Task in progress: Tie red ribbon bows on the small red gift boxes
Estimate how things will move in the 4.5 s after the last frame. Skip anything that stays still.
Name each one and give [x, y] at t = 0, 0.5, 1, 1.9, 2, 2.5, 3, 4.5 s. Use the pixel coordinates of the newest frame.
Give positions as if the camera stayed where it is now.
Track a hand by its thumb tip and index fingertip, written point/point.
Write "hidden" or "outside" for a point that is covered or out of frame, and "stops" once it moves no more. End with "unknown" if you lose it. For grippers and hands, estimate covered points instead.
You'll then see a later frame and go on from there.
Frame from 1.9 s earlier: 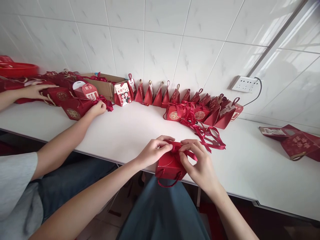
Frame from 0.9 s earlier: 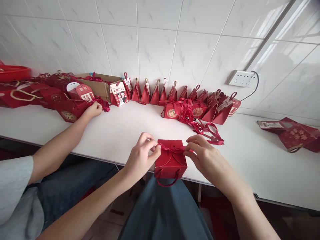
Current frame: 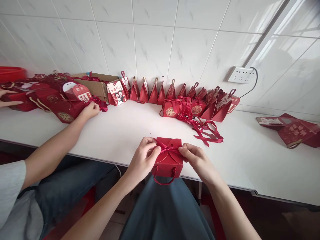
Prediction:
red gift box with ribbon bow and cord handles: [167, 159] [167, 159] [167, 159] [168, 152] [168, 152] [169, 151] [170, 151] [169, 153]
left hand: [159, 146]/[162, 153] [155, 147]/[152, 158] [156, 151]/[154, 146] [157, 148]/[154, 141] [158, 149]/[158, 142] [166, 166]/[167, 162] [169, 174]/[171, 164] [157, 141]/[151, 152]
right hand: [179, 145]/[187, 158] [181, 148]/[188, 160] [195, 143]/[190, 152] [190, 143]/[185, 140] [189, 141]/[183, 140] [182, 158]/[183, 158] [182, 167]/[184, 169] [189, 141]/[184, 146]

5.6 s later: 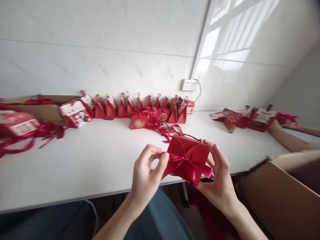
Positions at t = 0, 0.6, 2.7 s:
red gift box with ribbon bow and cord handles: [187, 160] outside hidden
left hand: [167, 154]/[165, 160] [311, 200]/outside [233, 173]/[245, 168]

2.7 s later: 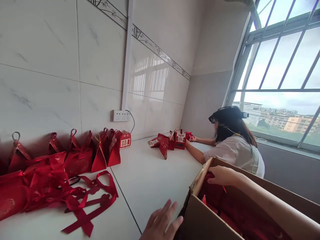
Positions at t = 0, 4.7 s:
left hand: [174, 239]/[181, 222] outside
right hand: [209, 180]/[210, 179] [80, 192]/[87, 183]

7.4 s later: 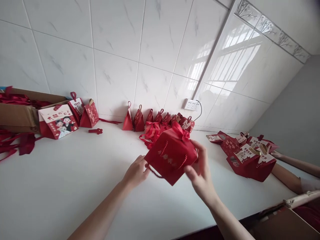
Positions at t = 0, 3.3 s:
red gift box with gold emblem and bow: [171, 156] [246, 156]
gift box with cartoon wedding couple: [58, 122] [101, 150]
left hand: [148, 166]/[150, 169] [94, 144]/[88, 147]
right hand: [183, 162]/[188, 141] [160, 177]/[155, 174]

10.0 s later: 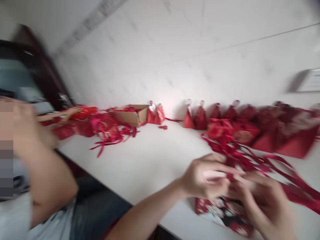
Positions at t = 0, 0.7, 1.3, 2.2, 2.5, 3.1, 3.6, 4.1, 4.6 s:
gift box with cartoon wedding couple: [225, 207] [228, 199] [229, 200] [231, 202] stops
left hand: [232, 186]/[244, 176] [229, 179]/[246, 174] [230, 178]/[248, 174] stops

